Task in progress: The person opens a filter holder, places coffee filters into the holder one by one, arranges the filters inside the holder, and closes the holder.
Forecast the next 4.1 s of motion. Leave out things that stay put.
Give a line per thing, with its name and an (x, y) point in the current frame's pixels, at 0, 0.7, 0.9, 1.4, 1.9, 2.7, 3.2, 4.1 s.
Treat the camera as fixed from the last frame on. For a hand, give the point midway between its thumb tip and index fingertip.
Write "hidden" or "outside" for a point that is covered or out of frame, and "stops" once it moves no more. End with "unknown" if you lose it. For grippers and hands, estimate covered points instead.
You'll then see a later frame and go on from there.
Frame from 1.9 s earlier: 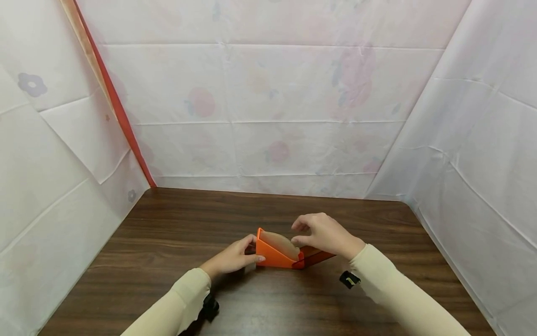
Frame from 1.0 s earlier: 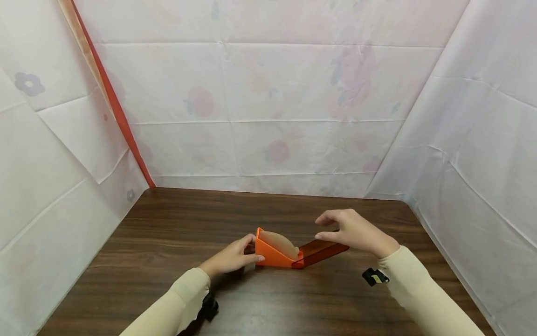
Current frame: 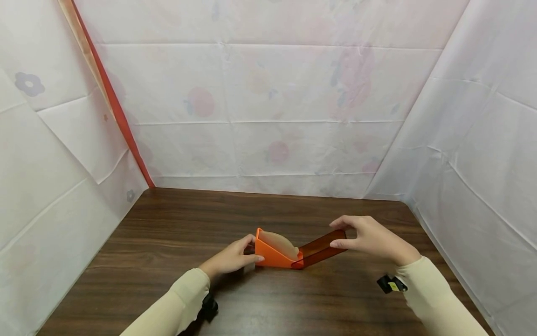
right hand: (324, 237) (330, 241) (331, 243) (326, 241) (314, 235) (287, 233) (271, 234) (255, 237)

